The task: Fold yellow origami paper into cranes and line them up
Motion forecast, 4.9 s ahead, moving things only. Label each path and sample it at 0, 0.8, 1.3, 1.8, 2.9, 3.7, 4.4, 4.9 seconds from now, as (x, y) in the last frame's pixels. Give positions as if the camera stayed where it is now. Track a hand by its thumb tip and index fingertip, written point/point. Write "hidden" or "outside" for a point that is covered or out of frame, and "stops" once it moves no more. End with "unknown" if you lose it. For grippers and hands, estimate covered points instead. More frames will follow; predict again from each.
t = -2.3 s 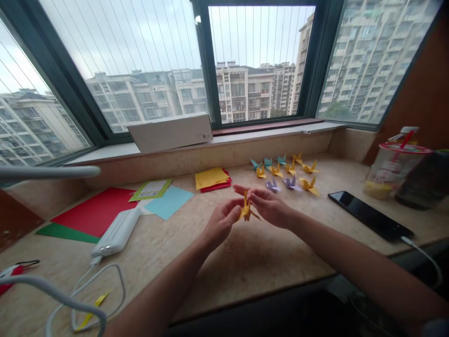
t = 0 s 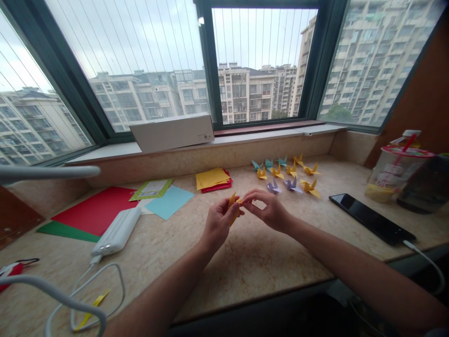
yellow paper crane: (235, 202) (234, 203) (233, 204) (235, 204) (236, 205) (238, 215) (237, 214) (234, 211)
left hand: (241, 203)/(241, 200) (242, 204)/(240, 205) (240, 201)/(239, 202) (242, 203)/(245, 208) (242, 206)/(245, 212) (244, 207)/(244, 211) (241, 205)/(243, 208) (239, 205)/(240, 208)

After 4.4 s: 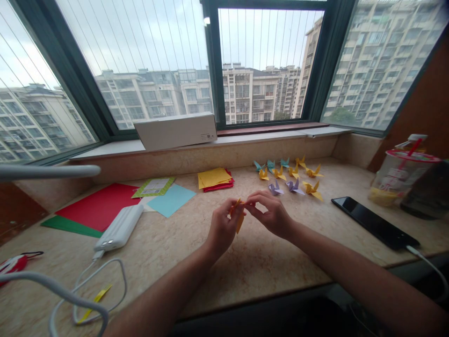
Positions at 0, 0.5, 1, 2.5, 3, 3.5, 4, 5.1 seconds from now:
yellow paper crane: (239, 213) (237, 210) (240, 215) (244, 203) (242, 198) (248, 201) (251, 200) (247, 206)
left hand: (244, 205)/(245, 208) (242, 204)/(243, 208) (245, 205)/(244, 206) (242, 202)/(237, 198) (241, 204)/(236, 197) (245, 208)/(240, 194) (247, 210)/(242, 193) (244, 208)/(245, 204)
right hand: (247, 208)/(246, 207) (246, 204)/(245, 208) (247, 206)/(248, 210) (249, 196)/(248, 199) (250, 193)/(245, 193) (255, 191)/(255, 189) (259, 187)/(261, 182) (250, 195)/(250, 194)

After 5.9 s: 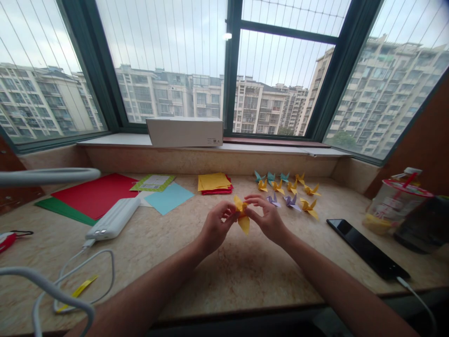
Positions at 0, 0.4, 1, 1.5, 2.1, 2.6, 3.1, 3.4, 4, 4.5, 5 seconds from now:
yellow paper crane: (242, 213) (240, 208) (243, 206) (251, 214) (251, 214) (238, 205) (235, 227) (234, 228) (297, 176) (325, 198) (321, 202)
left hand: (240, 212)/(237, 214) (236, 206)/(233, 209) (245, 216)/(245, 222) (250, 224)/(251, 229) (251, 225)/(250, 232) (231, 202)/(233, 207) (236, 211)/(234, 219) (236, 210)/(235, 218) (221, 198)/(219, 210) stops
right hand: (246, 210)/(245, 205) (248, 206)/(247, 206) (257, 199)/(251, 192) (256, 198)/(253, 196) (256, 199)/(255, 195) (251, 206)/(247, 202) (250, 218)/(243, 215) (249, 219)/(247, 217) (312, 168)/(309, 167) (334, 189)/(333, 191) (329, 192)/(329, 195)

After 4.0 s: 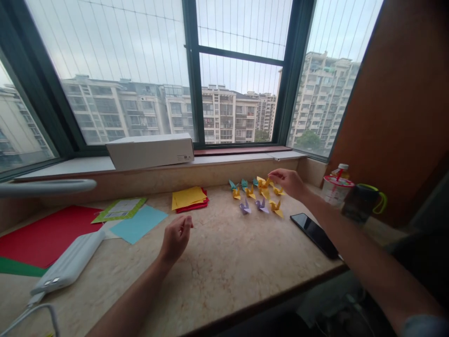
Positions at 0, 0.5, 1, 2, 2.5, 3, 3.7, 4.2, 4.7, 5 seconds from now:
yellow paper crane: (262, 183) (290, 198) (288, 202) (289, 205) stops
left hand: (191, 218)/(191, 230) (193, 218)/(193, 229) (194, 219)/(193, 230) (195, 220)/(194, 231) (196, 221)/(196, 233) (197, 221)/(196, 233) (197, 221)/(196, 233) (200, 225)/(198, 237) (199, 229)/(199, 241) (194, 225)/(194, 236)
right hand: (269, 177)/(268, 176) (294, 190)/(293, 192) (291, 193)/(291, 195) (289, 188)/(285, 185) (285, 188)/(282, 188) (287, 190)/(283, 190) (282, 186)/(279, 186) (250, 180)/(246, 180) (188, 210)/(188, 206) (191, 204)/(192, 207)

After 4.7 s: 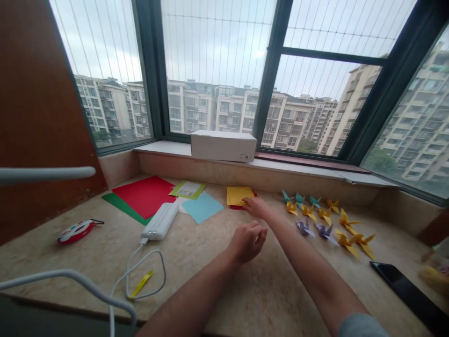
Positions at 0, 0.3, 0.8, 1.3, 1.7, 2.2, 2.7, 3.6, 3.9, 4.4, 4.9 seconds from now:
yellow origami sheet: (239, 195) (240, 195) (248, 201) (254, 218) (264, 221) (264, 223) (269, 230) (254, 212) (255, 213) (254, 209) (251, 207)
stack of yellow paper: (239, 197) (239, 200) (247, 217) (248, 222) stops
left hand: (265, 231)/(261, 242) (260, 225)/(258, 236) (236, 202)/(245, 211) (254, 216)/(254, 211) (263, 224)/(263, 214) (254, 228)/(265, 224) (254, 233)/(259, 239) (264, 222)/(269, 216) (273, 236)/(275, 225) (267, 224)/(267, 221) (265, 221)/(264, 221)
right hand: (243, 206)/(242, 201) (248, 201)/(248, 204) (258, 216)/(254, 215) (273, 226)/(273, 213) (286, 224)/(281, 217) (292, 213)/(281, 211) (285, 229)/(280, 227) (277, 231)/(274, 232) (275, 229)/(274, 228) (281, 224)/(277, 219) (281, 224)/(273, 220)

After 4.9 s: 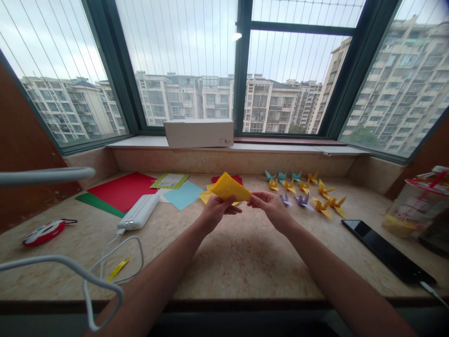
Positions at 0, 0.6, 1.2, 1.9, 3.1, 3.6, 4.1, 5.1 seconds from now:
yellow origami sheet: (230, 188) (235, 191) (241, 186) (244, 193) (245, 199) (248, 202) (244, 203) (249, 211)
left hand: (238, 197)/(239, 198) (238, 199)/(237, 203) (235, 196)/(239, 191) (241, 200)/(236, 197) (240, 200)/(244, 193) (247, 217)/(247, 192) (239, 208)/(241, 190) (247, 201)/(251, 203)
right hand: (252, 197)/(248, 195) (251, 200)/(249, 191) (252, 198)/(251, 201) (248, 199)/(247, 201) (246, 204)/(243, 193) (247, 209)/(244, 193) (246, 206)/(242, 191) (251, 206)/(246, 204)

